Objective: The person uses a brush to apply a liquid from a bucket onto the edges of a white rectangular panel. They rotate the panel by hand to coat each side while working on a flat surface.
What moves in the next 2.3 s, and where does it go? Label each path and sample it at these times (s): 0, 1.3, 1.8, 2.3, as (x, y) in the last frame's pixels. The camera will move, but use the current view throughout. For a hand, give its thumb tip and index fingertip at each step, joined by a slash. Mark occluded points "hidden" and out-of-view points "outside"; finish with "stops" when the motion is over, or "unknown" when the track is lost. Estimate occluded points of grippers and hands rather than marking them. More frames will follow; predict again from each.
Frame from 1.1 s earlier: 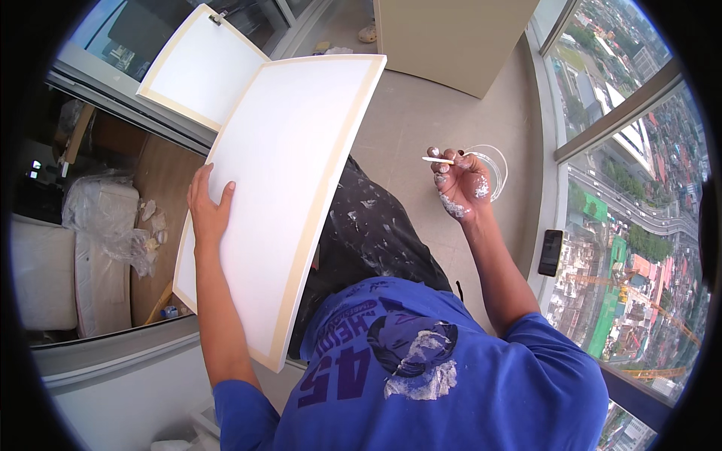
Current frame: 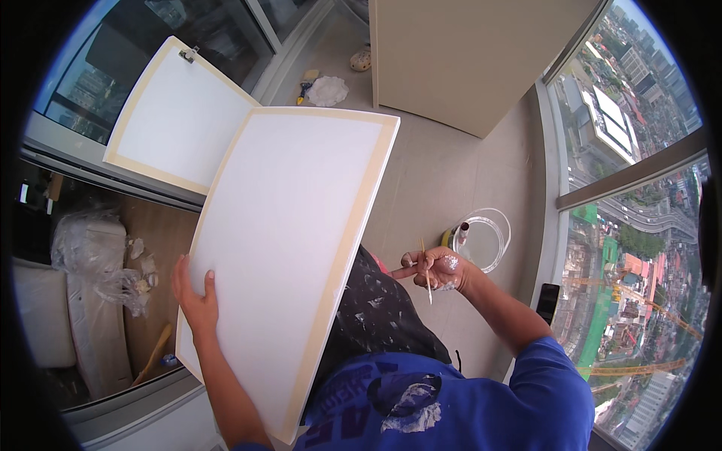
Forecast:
small thin paintbrush: (426, 274) (450, 220) (451, 232) (462, 246)
left hand: (208, 273)/(186, 257) (198, 280)/(179, 282) (193, 283)/(171, 289) (200, 252)/(177, 256)
right hand: (427, 263)/(413, 262) (429, 231)/(430, 223) (428, 242)/(429, 233) (442, 252)/(437, 249)

